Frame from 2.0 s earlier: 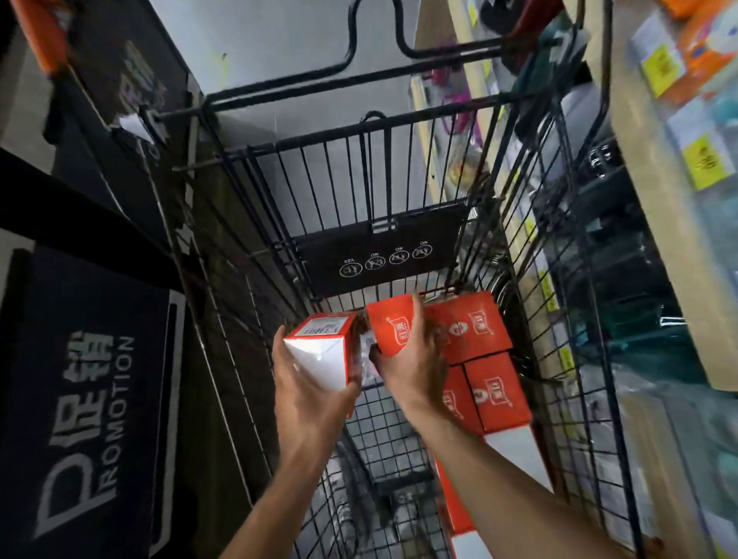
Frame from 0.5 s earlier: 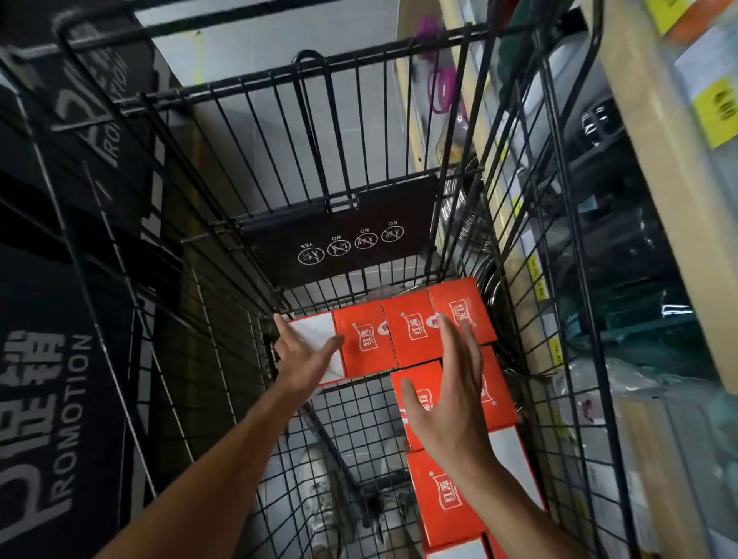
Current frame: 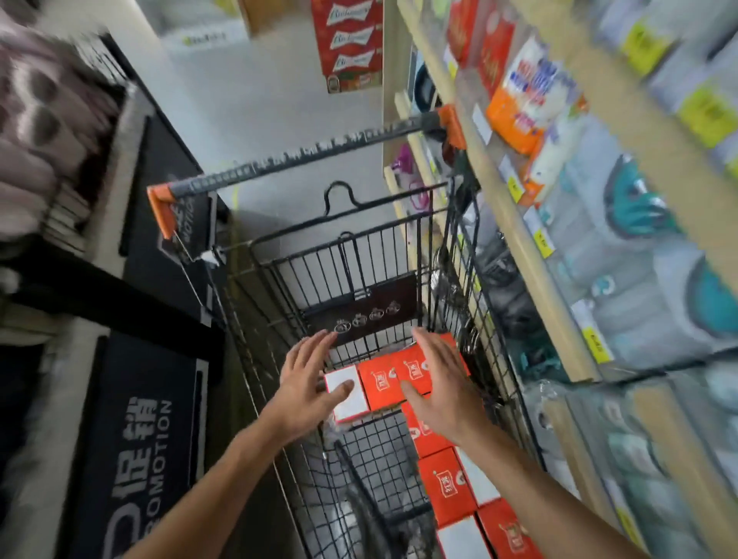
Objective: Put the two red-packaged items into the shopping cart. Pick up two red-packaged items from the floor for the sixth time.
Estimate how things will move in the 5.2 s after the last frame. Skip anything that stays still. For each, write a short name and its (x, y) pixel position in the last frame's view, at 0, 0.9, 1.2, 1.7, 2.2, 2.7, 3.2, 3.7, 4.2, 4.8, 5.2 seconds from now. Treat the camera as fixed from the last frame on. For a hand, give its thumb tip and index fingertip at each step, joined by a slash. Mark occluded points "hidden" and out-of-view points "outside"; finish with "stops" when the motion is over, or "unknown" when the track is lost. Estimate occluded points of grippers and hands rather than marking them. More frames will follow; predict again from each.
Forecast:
left hand: (352, 379)/(334, 330) outside/(553, 509) unknown
right hand: (403, 377)/(418, 327) outside unknown

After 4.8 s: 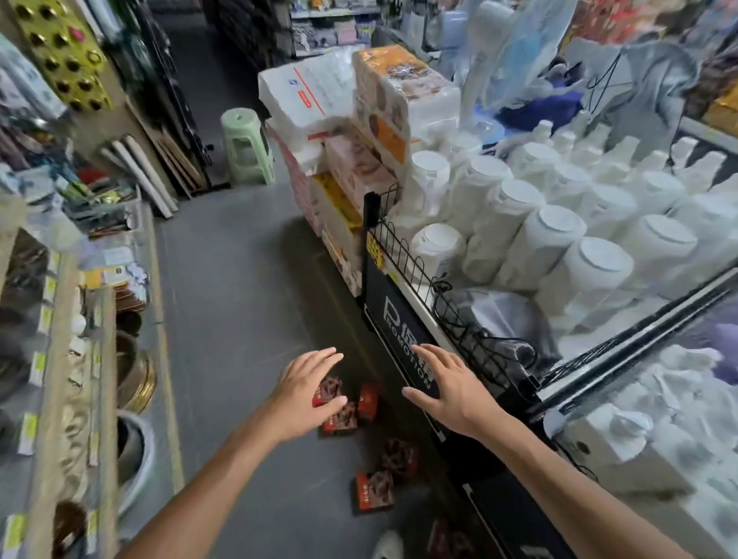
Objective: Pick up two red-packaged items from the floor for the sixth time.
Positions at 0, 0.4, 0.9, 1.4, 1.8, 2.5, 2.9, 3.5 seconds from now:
red snack box: (368, 401) (368, 401) (368, 401) (368, 397) (374, 403) (379, 416) (381, 420) (374, 368)
red snack box: (340, 420) (340, 420) (340, 420) (340, 420) (340, 420) (341, 418) (339, 420) (323, 368)
left hand: (343, 396)/(340, 354) (329, 368)/(324, 341) (321, 403)/(317, 385) (326, 437)/(326, 421) (327, 439)/(324, 421) (350, 433)/(349, 402) (347, 431)/(345, 401) (329, 384)/(306, 350)
right hand: (404, 387)/(415, 343) (387, 360)/(399, 330) (360, 381)/(374, 359) (350, 403)/(376, 385) (360, 406)/(384, 388) (367, 423)/(387, 393) (369, 427)/(388, 397) (363, 379)/(384, 340)

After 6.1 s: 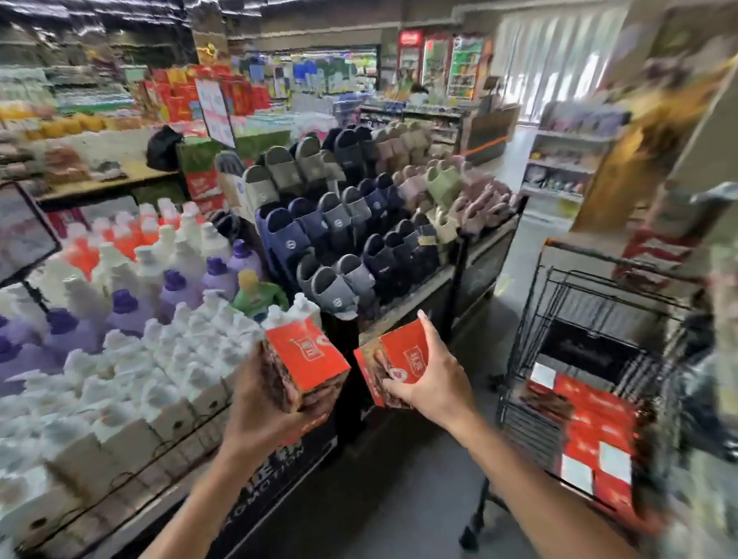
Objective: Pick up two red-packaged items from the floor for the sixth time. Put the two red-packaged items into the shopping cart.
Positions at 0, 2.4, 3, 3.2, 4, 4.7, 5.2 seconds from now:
red snack box: (394, 363) (582, 388) (563, 406) (564, 402) (564, 408) stops
red snack box: (304, 365) (557, 363) (548, 377) (548, 377) (548, 390) stops
left hand: (336, 418)/(292, 340) (563, 377)/(549, 346) (555, 396)/(540, 357) (553, 397)/(540, 357) (542, 400)/(546, 368) (572, 365)/(572, 343) (624, 286)/(626, 279)
right hand: (383, 382)/(422, 308) (572, 366)/(604, 377) (554, 387)/(586, 396) (566, 384)/(583, 394) (592, 409)/(621, 399) (608, 380)/(630, 364) (655, 313)/(663, 310)

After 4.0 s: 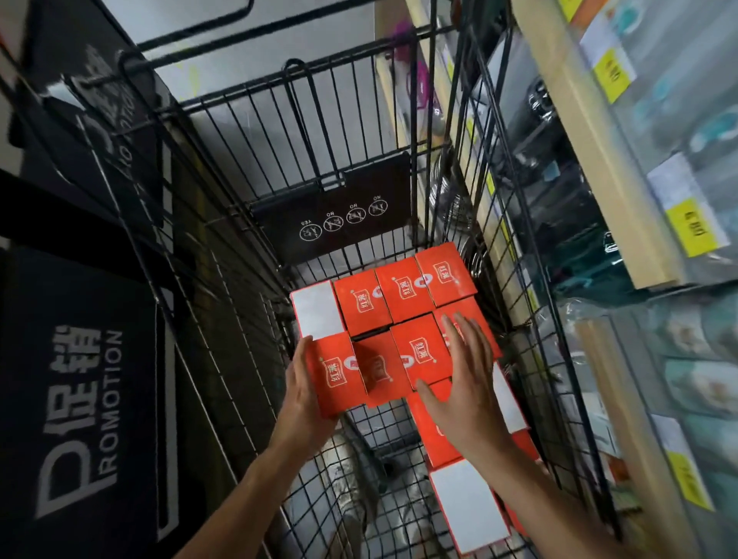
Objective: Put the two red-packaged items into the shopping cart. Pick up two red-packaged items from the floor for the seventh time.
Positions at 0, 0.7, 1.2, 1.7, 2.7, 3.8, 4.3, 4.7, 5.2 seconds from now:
left hand: (339, 407)/(304, 337) (334, 370)/(301, 291) unknown
right hand: (418, 376)/(447, 316) (417, 360)/(435, 278) (573, 491)/(506, 188) unknown

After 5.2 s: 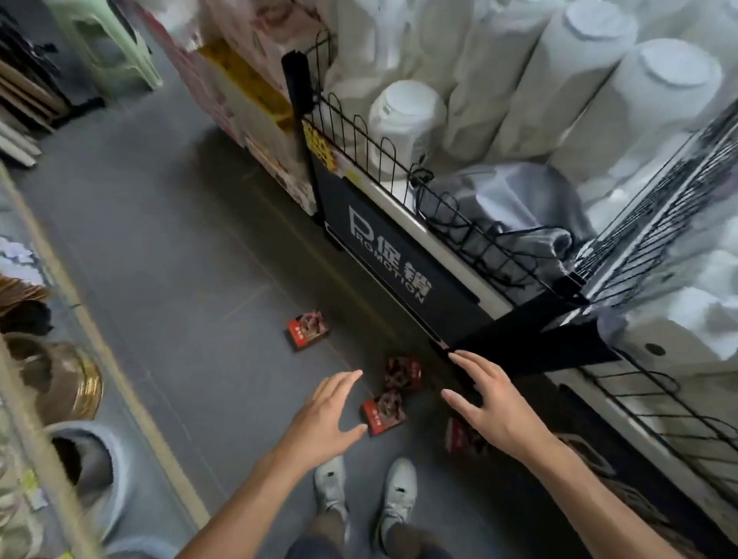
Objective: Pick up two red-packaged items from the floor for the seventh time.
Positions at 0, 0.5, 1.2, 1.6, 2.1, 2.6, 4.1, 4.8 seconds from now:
red box with white end: (384, 411) (384, 411) (384, 411) (384, 411) (386, 413) (378, 405) outside outside
red box with white end: (462, 436) (462, 436) (460, 437) (454, 437) (426, 425) (424, 419) outside hidden
left hand: (365, 423)/(358, 367) (380, 438)/(369, 396) (381, 441)/(366, 399) (383, 444)/(364, 401) (386, 428)/(367, 401) (380, 424)/(368, 389) outside outside
right hand: (445, 390)/(450, 353) (435, 443)/(445, 414) (451, 471)/(458, 421) (449, 466)/(458, 422) (422, 447)/(435, 407) (419, 446)/(436, 396) outside unknown

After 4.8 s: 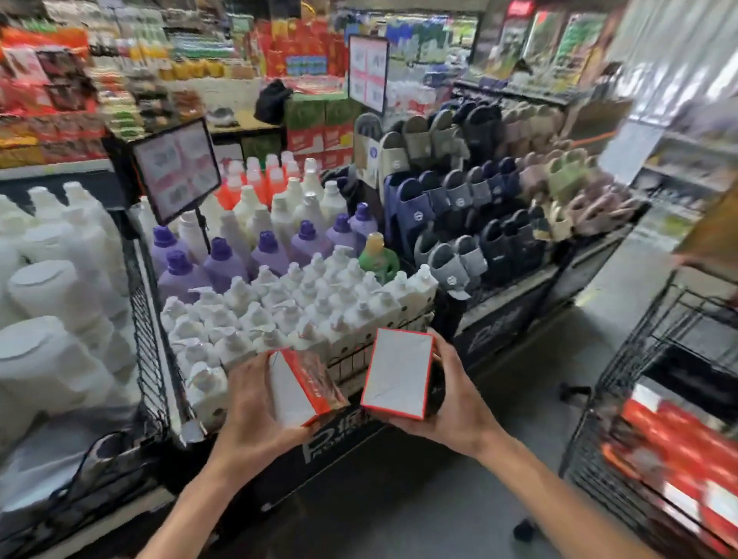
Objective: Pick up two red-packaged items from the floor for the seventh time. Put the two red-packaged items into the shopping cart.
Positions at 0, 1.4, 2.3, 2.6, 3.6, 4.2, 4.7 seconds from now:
red box with white end: (304, 387) (691, 367) (700, 414) (673, 428) (692, 433) stops
red box with white end: (400, 372) outside outside outside outside outside outside
left hand: (325, 425)/(282, 351) (705, 395)/(690, 338) (713, 436)/(698, 399) (676, 450)/(672, 412) (678, 436)/(674, 426) (684, 407)/(690, 398) (691, 411)/(696, 404)
right hand: (391, 421)/(428, 329) outside outside outside (731, 453)/outside outside outside

